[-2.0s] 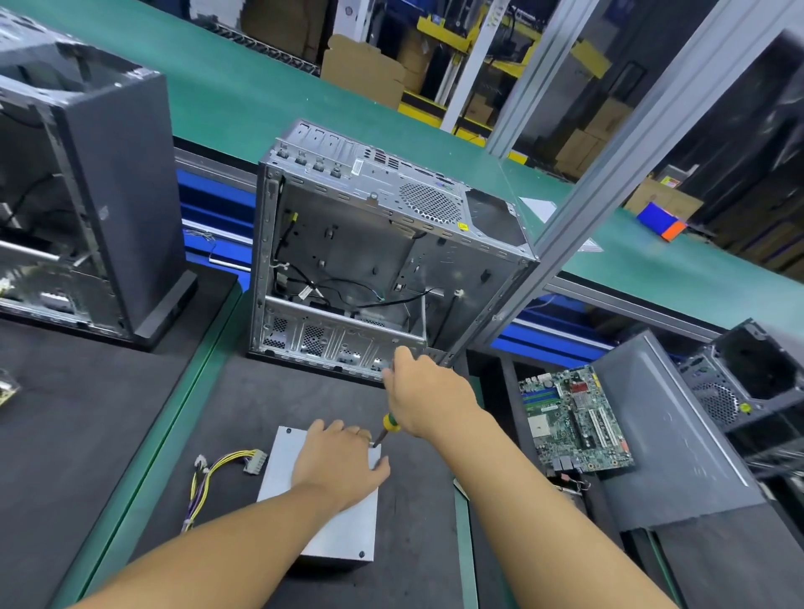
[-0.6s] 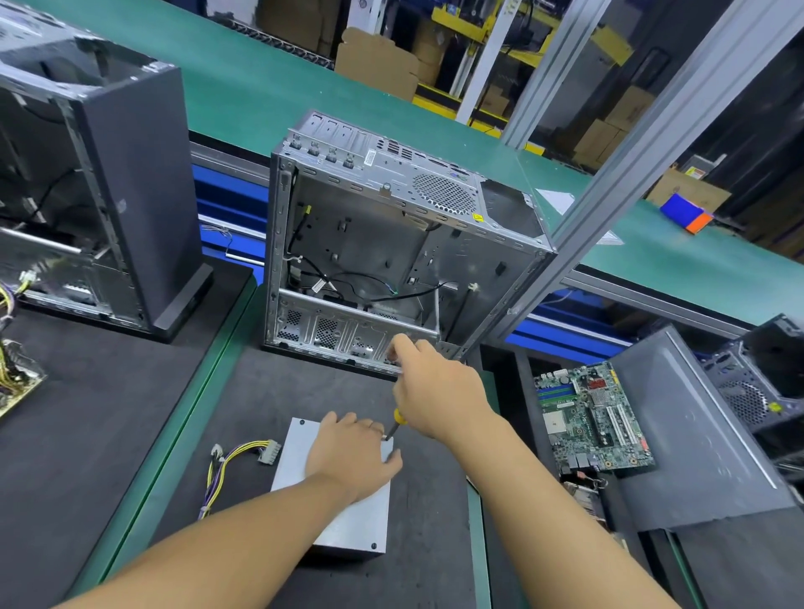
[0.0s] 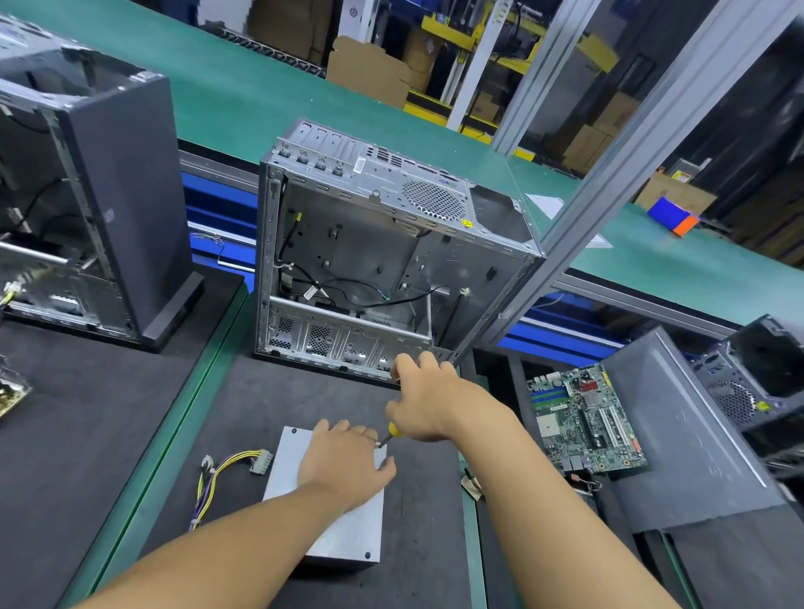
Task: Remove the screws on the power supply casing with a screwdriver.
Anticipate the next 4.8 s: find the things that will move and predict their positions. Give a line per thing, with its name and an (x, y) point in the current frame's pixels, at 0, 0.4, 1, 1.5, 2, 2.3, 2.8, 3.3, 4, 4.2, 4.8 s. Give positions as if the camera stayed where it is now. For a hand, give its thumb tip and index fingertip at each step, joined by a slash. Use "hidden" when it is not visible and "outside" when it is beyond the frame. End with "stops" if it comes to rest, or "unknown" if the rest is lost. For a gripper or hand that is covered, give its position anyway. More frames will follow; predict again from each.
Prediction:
green and yellow screwdriver: (394, 429) (394, 423) (396, 422) (393, 421) (391, 419) (398, 423) (415, 433) (624, 528) (529, 467) (476, 440) (460, 429)
grey power supply with cables: (324, 496) (324, 496) (324, 496) (324, 496) (324, 496) (324, 496) (324, 496) (324, 496) (324, 496) (326, 499) (325, 423)
left hand: (391, 451)/(372, 444) (391, 452)/(369, 441) (391, 451)/(371, 439) (380, 444)/(378, 440) (381, 447)/(377, 442) (382, 448)/(380, 443) (399, 442)/(403, 447) (540, 532)/(549, 537) (475, 518)/(478, 474) (373, 552)/(414, 479) (397, 447)/(406, 420)
right hand: (391, 399)/(400, 380) (404, 409)/(389, 381) (390, 381)/(408, 379) (398, 380)/(398, 370) (397, 391)/(391, 375) (409, 383)/(405, 373) (423, 412)/(414, 401) (636, 504)/(630, 497) (542, 432)/(551, 434) (489, 399)/(496, 402) (472, 391)/(474, 397)

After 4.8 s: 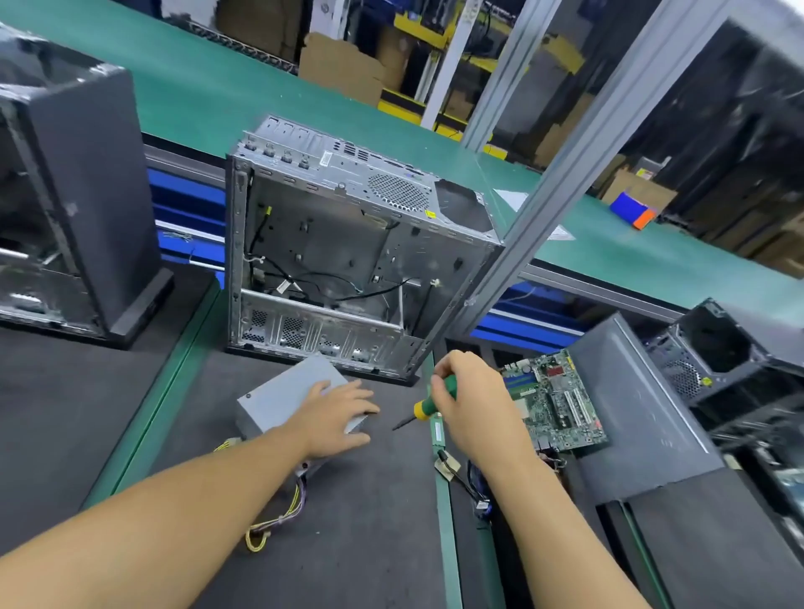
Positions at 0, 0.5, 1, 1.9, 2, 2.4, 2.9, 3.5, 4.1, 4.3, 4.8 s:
green and yellow screwdriver: (425, 407) (390, 394) (390, 394) (390, 387) (389, 387) (389, 386) (381, 391) (386, 388) stops
left hand: (370, 432)/(379, 406) (364, 414)/(365, 408) (366, 408)/(369, 408) (369, 408)/(367, 405) (369, 408)/(368, 405) (370, 409)/(367, 405) (368, 407)/(368, 405) (367, 411)/(365, 409) (368, 408)/(367, 405) (367, 408)/(366, 403) (374, 415)/(362, 386)
right hand: (435, 371)/(438, 377) (399, 368)/(401, 377) (395, 368)/(397, 374) (403, 366)/(400, 367) (402, 362)/(402, 366) (397, 360)/(399, 366) (371, 349)/(401, 356) (382, 361)/(404, 357) (387, 369)/(392, 356) (384, 351)/(402, 349) (382, 356)/(397, 358)

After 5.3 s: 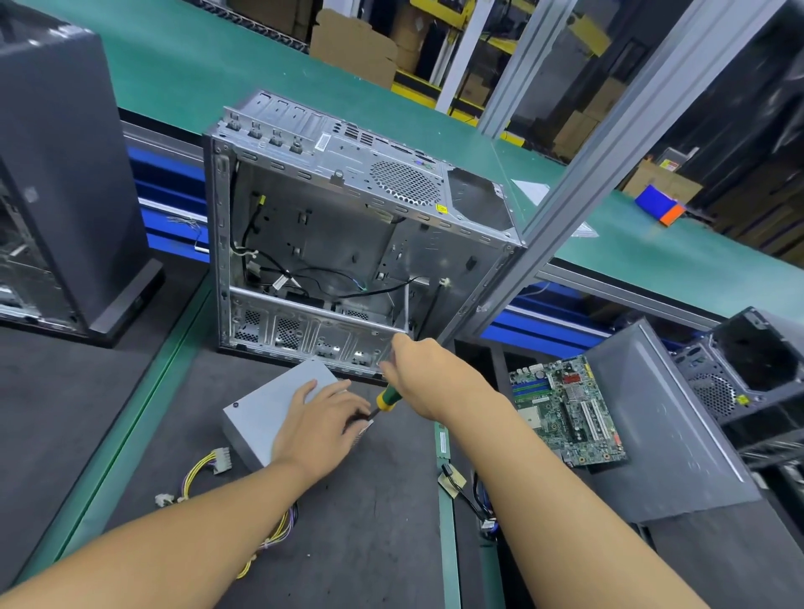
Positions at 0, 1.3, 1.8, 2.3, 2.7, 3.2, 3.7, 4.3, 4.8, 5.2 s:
green and yellow screwdriver: (387, 398) (377, 401) (383, 397) (381, 397) (369, 392) (375, 390) (387, 396) stops
left hand: (367, 418)/(366, 414) (368, 428)/(358, 387) (370, 422)/(357, 395) (371, 422)/(364, 403) (371, 422)/(360, 408) (369, 421)/(362, 405) stops
right hand: (386, 359)/(405, 364) (379, 381)/(377, 368) (395, 371)/(388, 355) (384, 381)/(380, 361) (379, 381)/(363, 367) (382, 384)/(384, 360) (381, 368)/(403, 353) (388, 356)/(397, 353) (390, 372)/(387, 358) (390, 367)/(392, 354)

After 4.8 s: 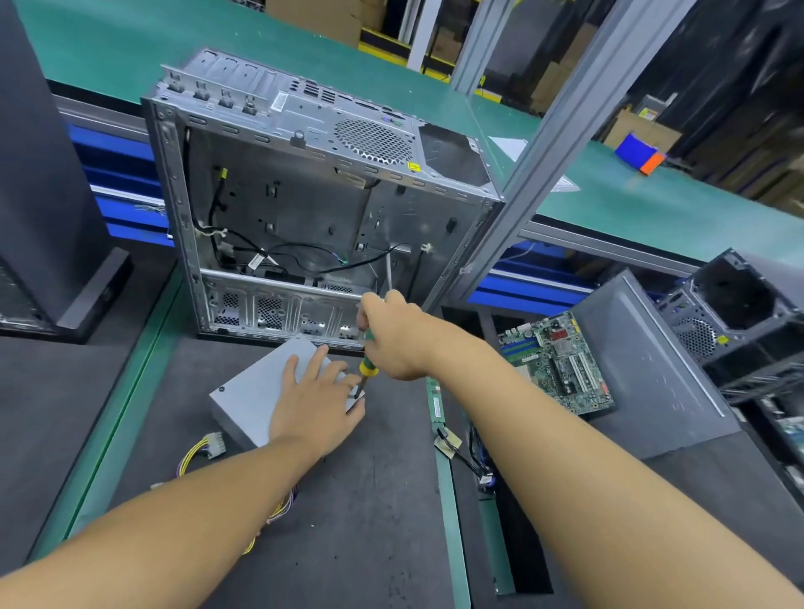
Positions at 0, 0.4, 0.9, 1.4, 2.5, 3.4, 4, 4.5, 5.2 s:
right hand: (375, 341)/(371, 327) (374, 336)/(375, 323) (378, 345)/(367, 328) (368, 360)/(372, 328) (370, 337)/(370, 330) (360, 328)/(381, 323) (365, 355)/(373, 333) (362, 330)/(375, 323) (354, 336)/(375, 320)

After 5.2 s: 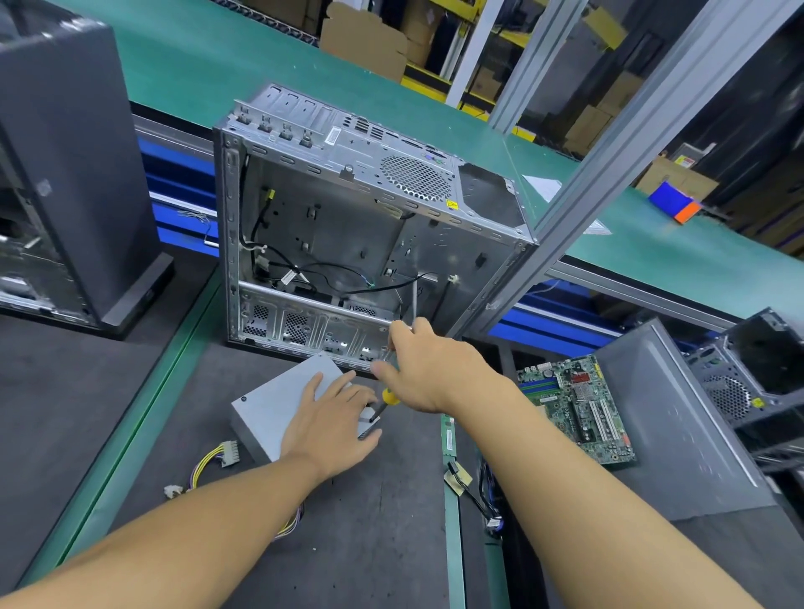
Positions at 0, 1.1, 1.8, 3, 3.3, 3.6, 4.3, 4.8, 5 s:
green and yellow screwdriver: (391, 396) (391, 393) (387, 392) (405, 398) (500, 445) (613, 539) (659, 573) (515, 474) (440, 438)
left hand: (379, 425)/(372, 403) (372, 424)/(368, 416) (370, 422)/(370, 416) (378, 417)/(376, 419) (403, 434)/(416, 442) (506, 529)/(509, 550) (577, 491)/(570, 490) (402, 459)/(419, 421) (337, 459)/(358, 375)
right hand: (378, 363)/(400, 348) (395, 385)/(382, 357) (392, 368)/(388, 349) (417, 377)/(406, 372) (513, 419)/(498, 415) (634, 511)/(617, 502) (681, 542)/(670, 537) (531, 448)/(517, 441) (454, 412)/(445, 407)

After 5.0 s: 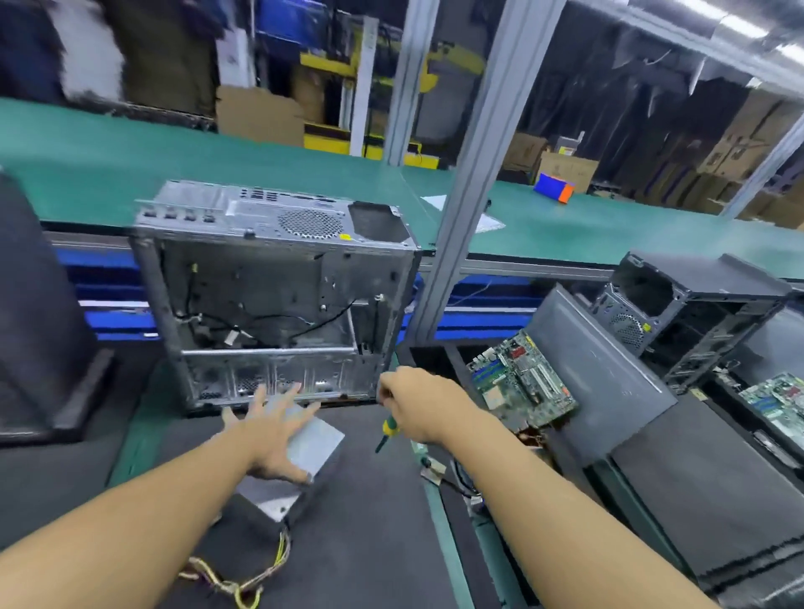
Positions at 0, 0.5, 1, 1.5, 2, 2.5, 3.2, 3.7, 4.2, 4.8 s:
green and yellow screwdriver: (389, 427) (337, 430) (357, 449) (352, 454) (355, 451) (351, 457) (347, 459) (346, 460) (348, 457) (347, 453)
left hand: (312, 480)/(316, 402) (328, 480)/(275, 419) (338, 479)/(348, 468) (343, 489)/(343, 477) (343, 486)/(344, 480) (340, 488)/(342, 484) (338, 485)/(345, 477) (324, 462)/(321, 429) (321, 461)/(322, 426) (320, 460)/(324, 422)
right hand: (395, 402)/(387, 400) (336, 404)/(328, 406) (353, 414)/(358, 421) (352, 419)/(358, 427) (354, 416)/(357, 425) (349, 429)/(356, 423) (340, 430)/(352, 422) (349, 443)/(343, 442) (334, 431)/(351, 415) (346, 433)/(332, 426)

